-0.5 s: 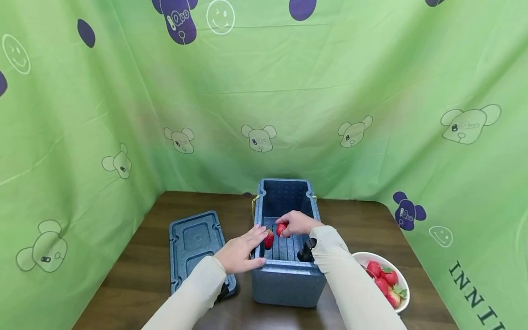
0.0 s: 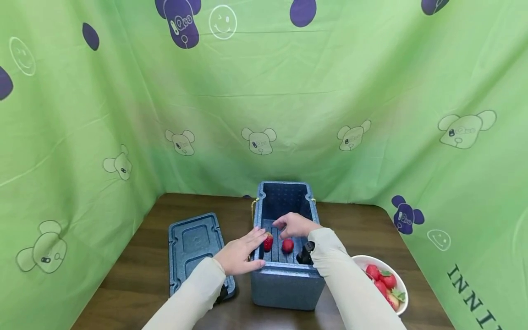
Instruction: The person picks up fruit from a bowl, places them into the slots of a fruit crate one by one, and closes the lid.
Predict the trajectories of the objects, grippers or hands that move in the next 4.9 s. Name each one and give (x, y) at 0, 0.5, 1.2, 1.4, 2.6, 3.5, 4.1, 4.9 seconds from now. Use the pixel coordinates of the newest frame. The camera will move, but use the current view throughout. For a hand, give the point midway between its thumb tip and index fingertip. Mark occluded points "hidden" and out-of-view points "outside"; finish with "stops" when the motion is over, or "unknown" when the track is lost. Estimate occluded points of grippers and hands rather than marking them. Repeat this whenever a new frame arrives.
right hand: (290, 233) (292, 225) (320, 227) (332, 228) (362, 261) (365, 284) (366, 287) unknown

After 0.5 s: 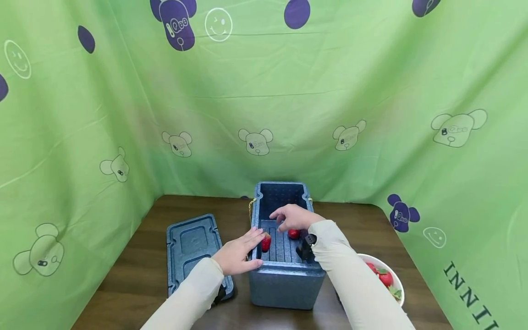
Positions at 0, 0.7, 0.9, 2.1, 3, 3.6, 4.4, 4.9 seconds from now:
right hand: (289, 225) (316, 226) (328, 227) (358, 259) (361, 282) (363, 284) unknown

